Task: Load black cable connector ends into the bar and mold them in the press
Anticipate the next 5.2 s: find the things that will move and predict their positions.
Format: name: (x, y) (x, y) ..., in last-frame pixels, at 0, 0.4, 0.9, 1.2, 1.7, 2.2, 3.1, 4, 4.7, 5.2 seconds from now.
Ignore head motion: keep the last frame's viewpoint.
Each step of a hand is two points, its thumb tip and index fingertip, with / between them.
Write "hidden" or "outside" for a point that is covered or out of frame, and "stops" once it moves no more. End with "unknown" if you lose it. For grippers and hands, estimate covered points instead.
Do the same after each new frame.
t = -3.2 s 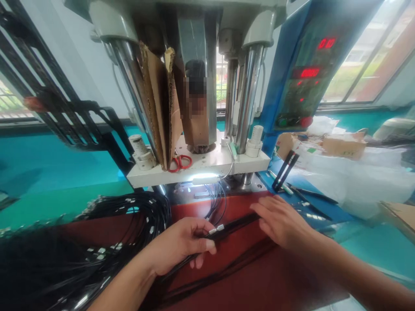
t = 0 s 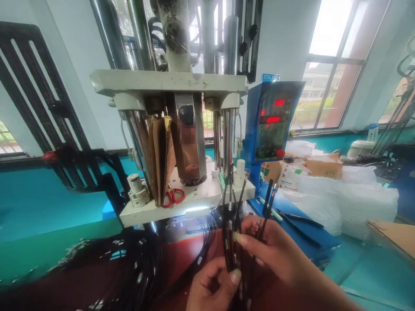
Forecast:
bunch of black cables with metal connectors: (235, 255) (236, 254) (238, 257) (241, 258) (245, 260) (248, 261) (242, 281) (248, 277) (257, 309) (255, 297)
left hand: (241, 271)/(241, 271) (246, 276)/(240, 274) (249, 275)/(243, 276) (249, 279)/(245, 273) (244, 275)/(243, 267) (242, 263)/(240, 251) outside/(268, 290) (258, 275)/(251, 273) (221, 243)/(227, 254) unknown
right hand: (238, 236)/(244, 243) (241, 231)/(239, 227) (241, 229)/(240, 234) (241, 230)/(241, 235) (247, 224)/(246, 221) (239, 225)/(237, 226) (223, 254)/(226, 260) (237, 228)/(237, 237) (240, 228)/(242, 239) (249, 222)/(251, 231)

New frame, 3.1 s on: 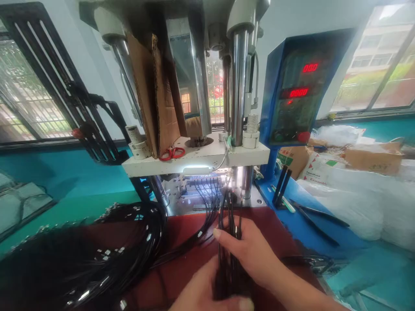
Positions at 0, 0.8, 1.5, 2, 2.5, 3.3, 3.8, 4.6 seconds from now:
bunch of black cables with metal connectors: (230, 259) (239, 257) (241, 286) (246, 276) (243, 266) (239, 248) (237, 252) (237, 270)
left hand: (258, 307)/(257, 273) (248, 257)/(244, 254) (213, 221)/(220, 233) unknown
right hand: (216, 231)/(218, 237) (235, 211)/(235, 219) (237, 211)/(239, 222) (250, 207)/(252, 216) (235, 233)/(229, 235) (239, 237)/(234, 227) (241, 230)/(236, 226) (244, 226)/(242, 220)

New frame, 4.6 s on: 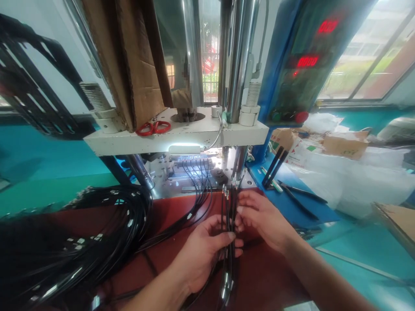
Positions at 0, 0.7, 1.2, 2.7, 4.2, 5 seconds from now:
bunch of black cables with metal connectors: (230, 251) (230, 256) (228, 251) (225, 253) (223, 250) (217, 240)
left hand: (237, 235)/(236, 225) (232, 238)/(232, 226) (238, 236)/(234, 225) (236, 237)/(236, 230) (233, 219)/(229, 215) (229, 207)/(226, 213)
right hand: (237, 207)/(235, 201) (242, 204)/(243, 205) (235, 207)/(238, 211) (224, 216)/(225, 219) unknown

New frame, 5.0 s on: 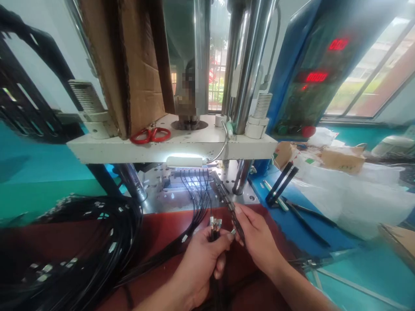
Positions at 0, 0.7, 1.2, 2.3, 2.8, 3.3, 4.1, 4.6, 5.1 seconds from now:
bunch of black cables with metal connectors: (217, 276) (216, 288) (220, 282) (216, 286) (216, 287) (218, 288) (220, 288) (219, 287) (218, 290)
metal connector-holding bar: (228, 206) (224, 211) (233, 214) (227, 214) (223, 217) (228, 219) (230, 220) (228, 218) (224, 220)
left hand: (232, 232)/(228, 239) (233, 241)/(230, 247) (229, 237)/(230, 236) (231, 244)/(230, 241) (232, 239)/(230, 244) (230, 237)/(229, 237) (230, 238)/(223, 235) (226, 234)/(223, 233) (229, 234)/(226, 241)
right hand: (238, 209)/(227, 210) (234, 216)/(226, 208) (239, 212)/(229, 208) (238, 215)/(225, 213) (234, 219)/(223, 213) (236, 217)/(225, 214) (237, 216)/(226, 217) (236, 218)/(225, 215) (234, 221)/(222, 216)

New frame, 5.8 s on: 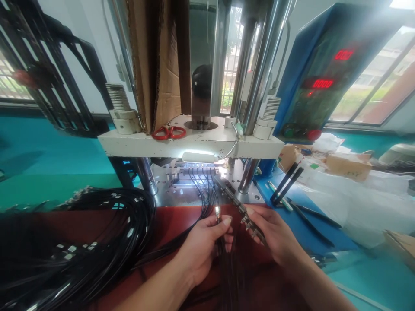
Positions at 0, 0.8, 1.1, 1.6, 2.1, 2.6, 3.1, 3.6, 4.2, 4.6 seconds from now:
metal connector-holding bar: (241, 211) (236, 214) (234, 214) (232, 214) (230, 216) (240, 216) (234, 219) (232, 222) (241, 218) (239, 219)
left hand: (232, 222)/(233, 222) (232, 220)/(230, 225) (234, 223)/(231, 229) (233, 223)/(230, 232) (233, 225)/(230, 232) (229, 223)/(230, 221) (228, 219)/(226, 229) (228, 220)/(225, 231) (223, 233)/(221, 216) (219, 211)/(214, 217)
right hand: (247, 210)/(236, 211) (245, 212)/(232, 211) (242, 214)/(231, 211) (242, 215)/(230, 212) (239, 219)/(228, 214) (248, 211)/(235, 214) (243, 217)/(231, 218) (242, 222)/(230, 222) (250, 214)/(235, 215) (248, 216)/(234, 217)

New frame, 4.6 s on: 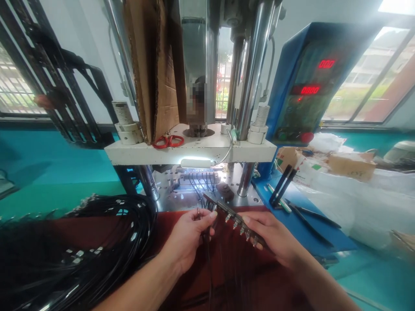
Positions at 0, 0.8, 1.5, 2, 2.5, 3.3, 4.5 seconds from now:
bunch of black cables with metal connectors: (226, 272) (223, 274) (222, 277) (226, 269) (220, 272) (218, 274) (227, 257)
bunch of black cables with molded ends: (201, 197) (201, 197) (201, 197) (201, 197) (201, 197) (201, 197) (199, 219)
left hand: (217, 214)/(212, 219) (219, 221)/(218, 226) (218, 219)/(215, 230) (209, 216)/(209, 214) (212, 215)/(211, 225) (213, 218)/(209, 229) (211, 182)/(215, 184)
right hand: (244, 217)/(231, 219) (240, 219)/(227, 221) (237, 226)/(224, 222) (245, 214)/(233, 213) (238, 221)/(227, 219) (237, 224)/(227, 221) (249, 237)/(250, 245)

